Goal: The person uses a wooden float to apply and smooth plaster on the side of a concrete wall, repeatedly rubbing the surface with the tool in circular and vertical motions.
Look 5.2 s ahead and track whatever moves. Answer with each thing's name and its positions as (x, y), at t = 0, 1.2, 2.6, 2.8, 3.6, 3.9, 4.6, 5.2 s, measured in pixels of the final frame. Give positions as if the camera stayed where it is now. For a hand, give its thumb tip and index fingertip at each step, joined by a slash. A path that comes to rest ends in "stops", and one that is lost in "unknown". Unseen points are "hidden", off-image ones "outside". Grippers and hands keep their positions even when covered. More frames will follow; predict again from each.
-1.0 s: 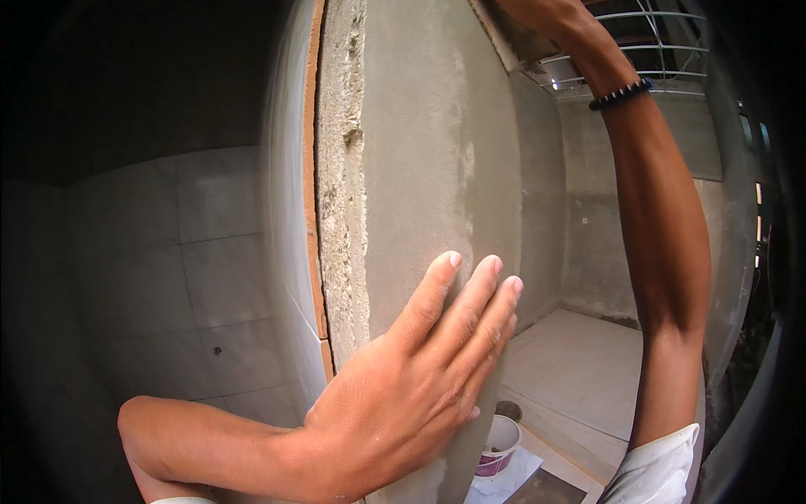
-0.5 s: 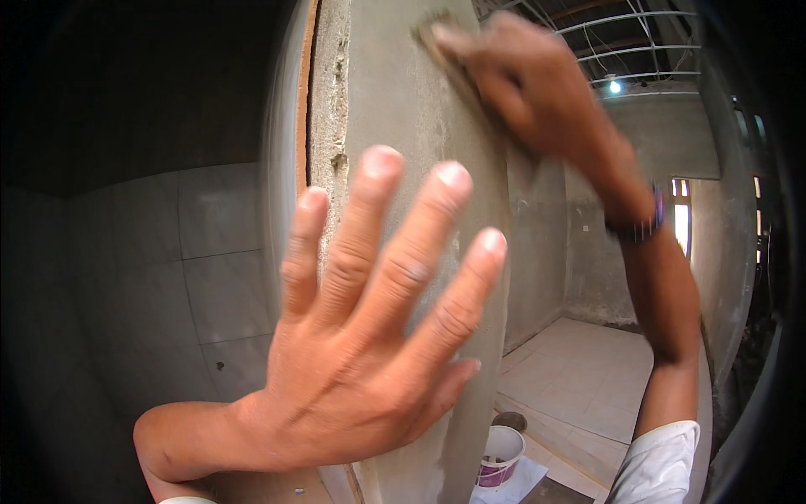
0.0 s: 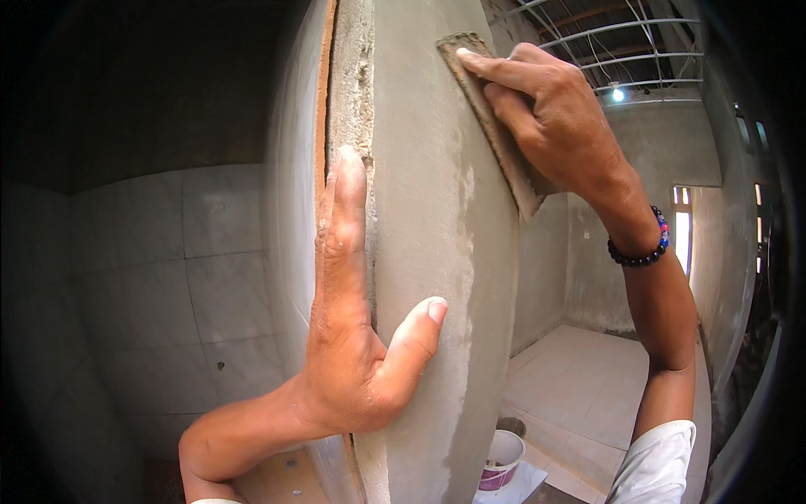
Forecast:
wooden plastering float: (496, 123) (479, 10) (475, 5) (480, 28) (506, 69) (492, 194) (492, 375) (507, 300)
left hand: (411, 316)/(351, 162) (429, 306)/(377, 170) (436, 316)/(398, 188) (433, 312)/(397, 180) (441, 231)/(421, 65) (421, 186)/(430, 37) (401, 377)/(432, 266) (424, 412)/(421, 313)
right hand: (500, 58)/(473, 35) outside outside outside (488, 8)/(473, 11) (496, 182)/(471, 144) (503, 382)/(485, 356) (519, 302)/(502, 247)

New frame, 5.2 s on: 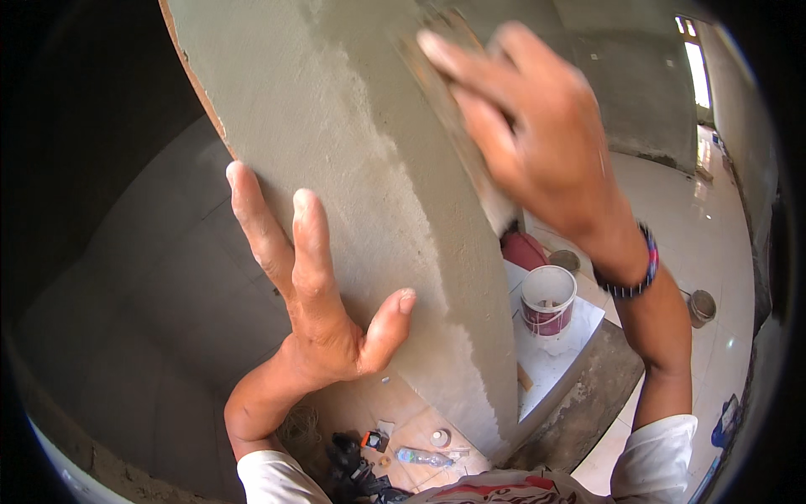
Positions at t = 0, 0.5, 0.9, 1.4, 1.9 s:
wooden plastering float: (463, 120) (431, 82) (430, 49) (387, 143) (427, 41)
left hand: (399, 290)/(299, 182) (410, 289)/(322, 184) (420, 290)/(347, 186) (417, 292)/(349, 194) (419, 298)/(347, 193)
right hand: (485, 118)/(424, 57) (448, 44)/outside (433, 24)/outside (403, 125)/(331, 85) outside

